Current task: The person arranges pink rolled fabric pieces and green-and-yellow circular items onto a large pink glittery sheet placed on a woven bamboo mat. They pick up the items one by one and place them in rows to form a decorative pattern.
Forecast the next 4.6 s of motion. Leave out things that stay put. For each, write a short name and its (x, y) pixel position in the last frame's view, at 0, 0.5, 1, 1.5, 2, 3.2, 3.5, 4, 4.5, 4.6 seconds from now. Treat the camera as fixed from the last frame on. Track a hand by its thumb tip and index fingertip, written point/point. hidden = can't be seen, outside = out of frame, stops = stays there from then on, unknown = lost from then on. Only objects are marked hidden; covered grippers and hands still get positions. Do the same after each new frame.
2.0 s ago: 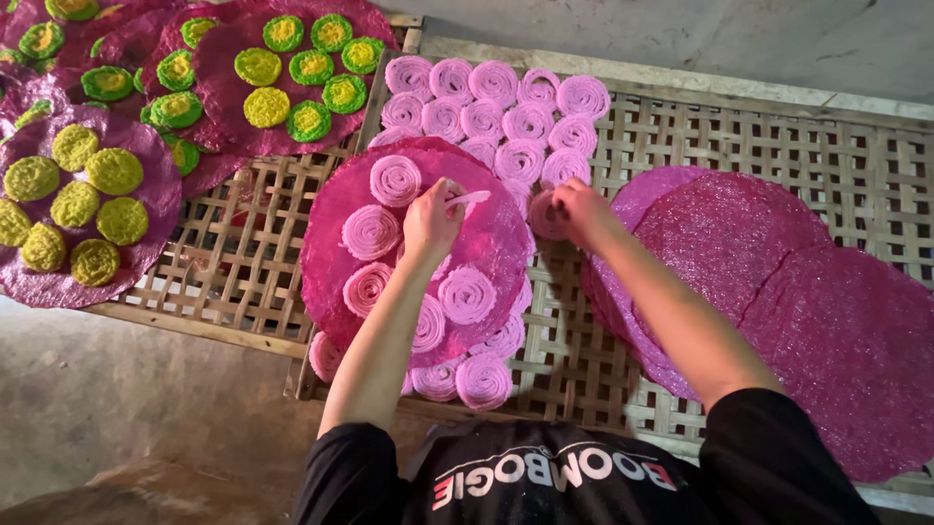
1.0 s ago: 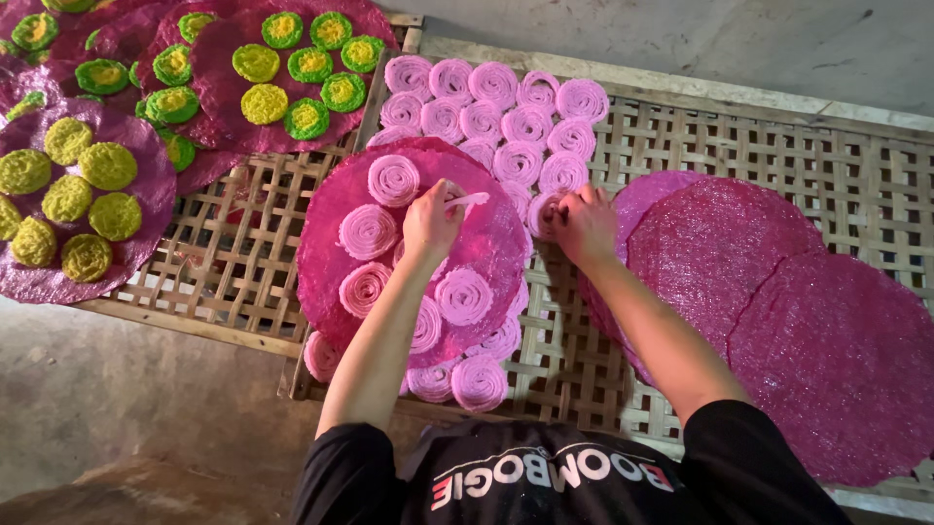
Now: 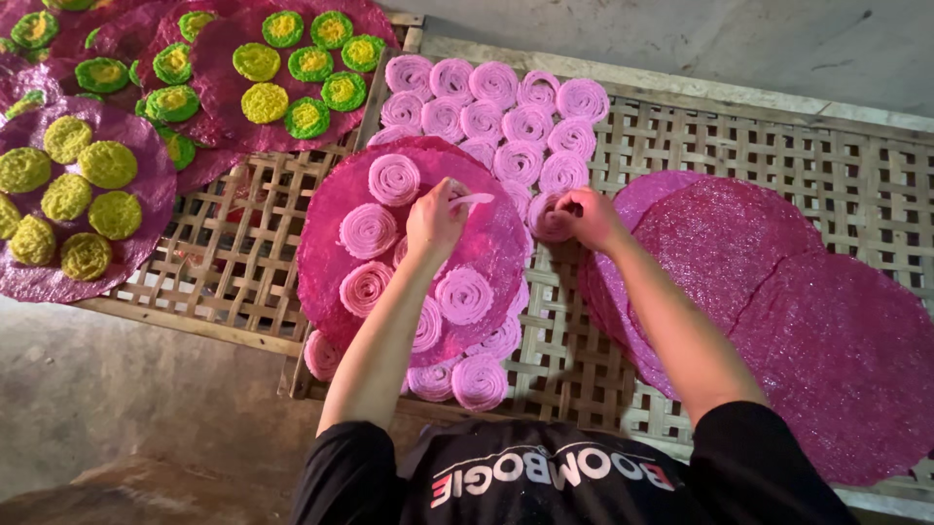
pink spiral coil: (468, 201) (499, 209) (553, 244) stops
pink spiral coil: (412, 255) (412, 255) (430, 240) (426, 249) (539, 300) (548, 285) stops
pink spiral coil: (419, 324) (419, 324) (419, 324) (419, 324) (410, 314) (538, 335) (534, 328) stops
pink spiral coil: (464, 296) (464, 296) (464, 296) (464, 296) (464, 296) (445, 319) (498, 339) (512, 378) (519, 380) (519, 380)
round dark magenta glittery sheet: (836, 367) (836, 367) (836, 367) (836, 367) (836, 367) (836, 367) (836, 367) (836, 367) (871, 354) (858, 341)
left hand: (464, 207)/(460, 195) (491, 211)/(489, 204) (435, 240)/(420, 211) (424, 239)/(412, 231) (462, 295)/(453, 261) (429, 313)/(423, 304) (502, 368)/(493, 347) (436, 326)/(427, 305) (480, 319)/(477, 301) (550, 336)/(552, 314)
right hand: (547, 219)/(556, 214) (572, 211)/(564, 192) (560, 242)/(553, 227) (553, 250)/(567, 216) (547, 298)/(545, 279) (543, 335)/(546, 305) (550, 338)/(515, 353) (523, 381)/(517, 349) (750, 294)/(802, 277) (745, 299)/(784, 279)

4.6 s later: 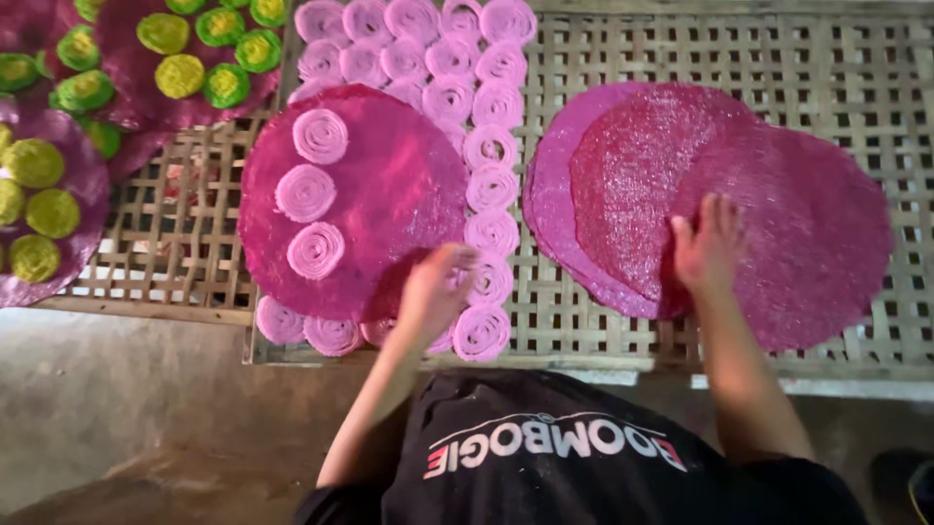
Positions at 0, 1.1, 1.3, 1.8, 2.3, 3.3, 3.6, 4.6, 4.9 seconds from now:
pink spiral coil: (320, 136) (320, 136) (320, 136) (288, 129) (295, 134) (558, 154) (549, 40) outside outside
pink spiral coil: (305, 193) (305, 193) (305, 193) (305, 193) (305, 193) (305, 193) (289, 198) (403, 114) (517, 51)
pink spiral coil: (315, 249) (315, 249) (315, 249) (315, 249) (315, 249) (315, 249) (315, 249) (315, 249) (283, 246)
round dark magenta glittery sheet: (781, 236) (640, 205) (657, 216) (675, 205) (598, 167) (831, 217) stops
round purple glittery sheet: (550, 187) (520, 204) (524, 210) (550, 221) (513, 234) (788, 212) stops
left hand: (476, 275)/(475, 253) (467, 187)/(444, 160) (295, 157)/(265, 148) (280, 148)/(272, 149) (279, 141)/(254, 136) (556, 164)/(552, 141) (264, 178)/(243, 164) (397, 153)/(382, 128) (275, 244)/(247, 221)
right hand: (676, 216)/(714, 191) (685, 206)/(710, 192) (716, 218)/(730, 219) (739, 204)/(738, 206) (678, 185)/(725, 147) (585, 140)/(545, 157) (552, 43)/(550, 33) (426, 90)/(416, 98) (536, 30)/(526, 26)

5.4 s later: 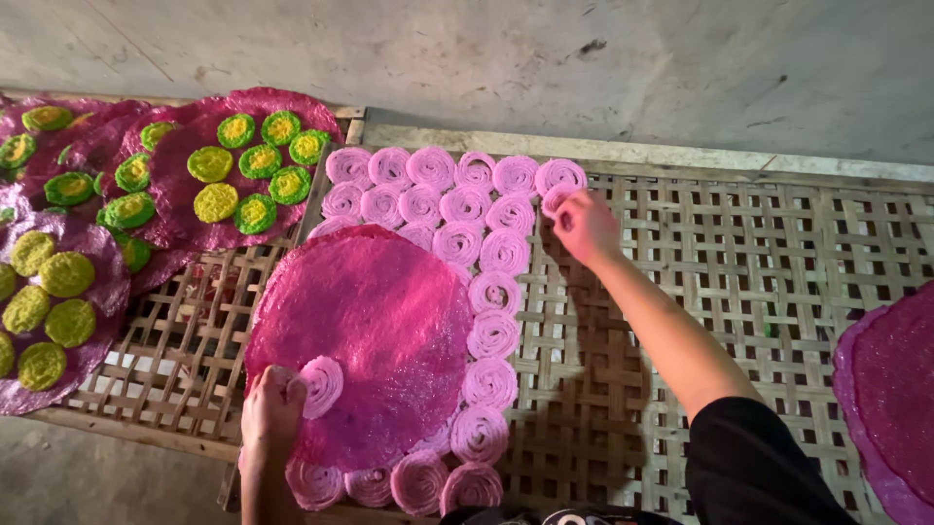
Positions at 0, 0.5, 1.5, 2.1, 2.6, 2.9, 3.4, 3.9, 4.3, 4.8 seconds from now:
pink spiral coil: (563, 204) (593, 189) (616, 180) stops
pink spiral coil: (317, 385) (311, 363) (555, 210) (553, 209) (557, 210) (557, 210) (557, 210) (571, 201) (580, 198) (578, 209)
round magenta glittery sheet: (359, 344) (359, 344) (359, 344) (359, 344) (363, 328) (365, 331) (741, 287) (915, 398) stops
left hand: (298, 381)/(289, 380) (300, 362)/(303, 357) (385, 297)/(377, 283) (268, 369)/(256, 361) (266, 378)/(259, 377) (271, 361)/(276, 346) (523, 313)/(526, 292) (568, 228)/(569, 209) (577, 219)/(576, 208) (564, 209)/(550, 198)
right hand: (561, 216)/(566, 214) (607, 180)/(615, 171) (563, 207)/(560, 194) (572, 211)/(572, 198) (505, 270)/(505, 265) (440, 317)/(459, 291) (842, 318)/(846, 315) outside (670, 246)/(673, 235) (579, 205)/(594, 197)

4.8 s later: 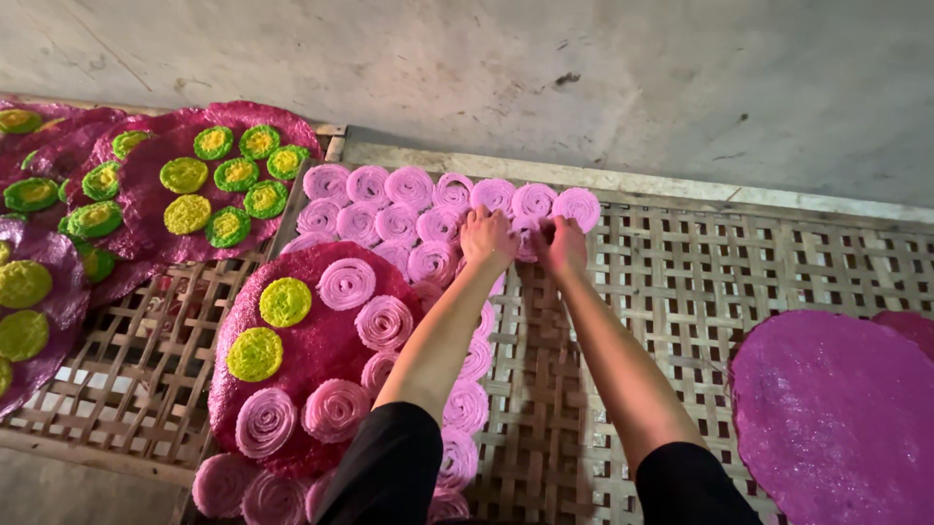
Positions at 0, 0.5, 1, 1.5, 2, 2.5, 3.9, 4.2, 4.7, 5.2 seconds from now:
pink spiral coil: (527, 238) (525, 238) (503, 254) stops
pink spiral coil: (384, 322) (384, 322) (385, 319) (476, 309) (520, 295) (508, 294) (565, 265) (559, 253) (547, 254) (545, 258)
pink spiral coil: (384, 373) (384, 373) (384, 373) (418, 337) hidden hidden hidden hidden hidden hidden
left hand: (516, 237)/(503, 225) (501, 235)/(499, 224) (370, 333)/(355, 327) (440, 331)/(434, 313) (472, 316)/(476, 297) (504, 301)/(504, 280) (461, 321)/(457, 302) (459, 325)/(454, 306) (458, 323)/(453, 304) (450, 329)/(447, 310)
right hand: (532, 233)/(547, 225) (543, 236)/(547, 231) (465, 313)/(464, 304) (496, 292)/(486, 285) (532, 284)/(528, 264) (532, 290)/(517, 271) (569, 256)/(569, 250) (569, 242)/(569, 238) (560, 250)/(567, 242) (549, 251)/(555, 248)

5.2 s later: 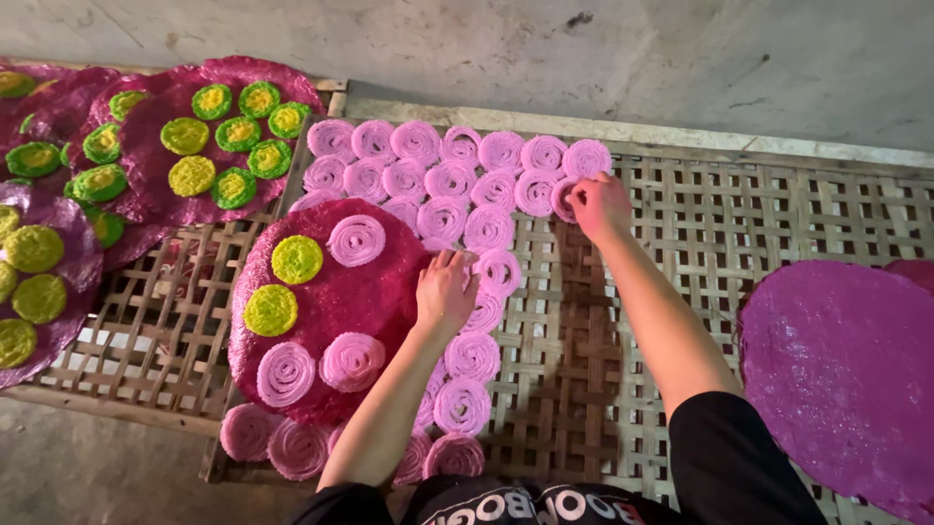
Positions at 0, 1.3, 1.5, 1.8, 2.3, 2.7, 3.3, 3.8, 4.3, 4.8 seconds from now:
pink spiral coil: (356, 241) (356, 241) (356, 241) (356, 241) (356, 241) (356, 241) (356, 241) (394, 245) (549, 238) (557, 239)
pink spiral coil: hidden (488, 267) (480, 270) (487, 265) (533, 226) (538, 228) (533, 236) (512, 238) stops
left hand: (476, 277)/(471, 259) (486, 275)/(475, 269) (475, 275)/(472, 271) (474, 269)/(474, 260) (490, 270)/(486, 253) (442, 307)/(439, 292) (365, 271)/(359, 257) (418, 247)/(410, 238) (347, 347)/(333, 323) (354, 363)/(348, 339)
right hand: (570, 198)/(576, 195) (509, 258)/(507, 251) (499, 265)/(492, 254) (499, 269)/(491, 261) (546, 221)/(544, 212) (546, 224)/(553, 209) (536, 224)/(525, 215) (471, 248)/(456, 251) (564, 233)/(560, 223) (565, 238)/(584, 215)

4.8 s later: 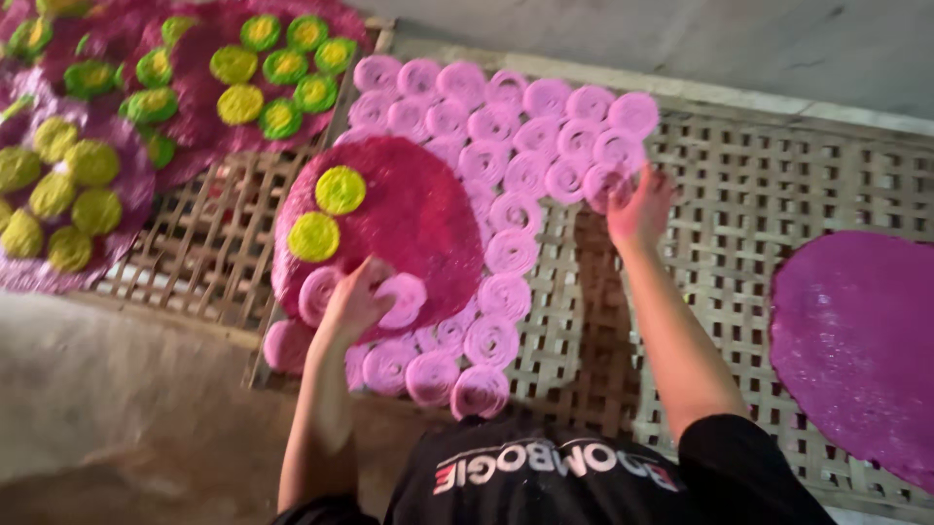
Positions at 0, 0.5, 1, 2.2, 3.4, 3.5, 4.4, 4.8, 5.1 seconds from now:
pink spiral coil: (398, 299) (472, 277) (539, 216) (551, 221) stops
pink spiral coil: hidden (400, 289) (383, 297) (582, 226) (597, 231) stops
pink spiral coil: (323, 296) (323, 296) (323, 296) (323, 296) (323, 296) (328, 295) (556, 271) (539, 259) (538, 260)
yellow round coil: (340, 190) (340, 190) (340, 190) (328, 184) (554, 279) (553, 296) (564, 339) stops
left hand: (390, 299)/(385, 276) (456, 262)/(458, 243) (363, 302)/(359, 271) (339, 194)/(316, 174) (306, 299)/(288, 278) (309, 298)/(295, 284) (381, 268)/(363, 253) (311, 251)/(285, 235) (305, 240)/(286, 231)
right hand: (609, 194)/(632, 171) (507, 253)/(479, 260) (552, 210)/(549, 196) (586, 225)/(586, 212) (562, 281)/(555, 261) (560, 297)/(551, 278) (557, 266)/(553, 257) (542, 256)/(547, 242) (551, 255)/(559, 232)

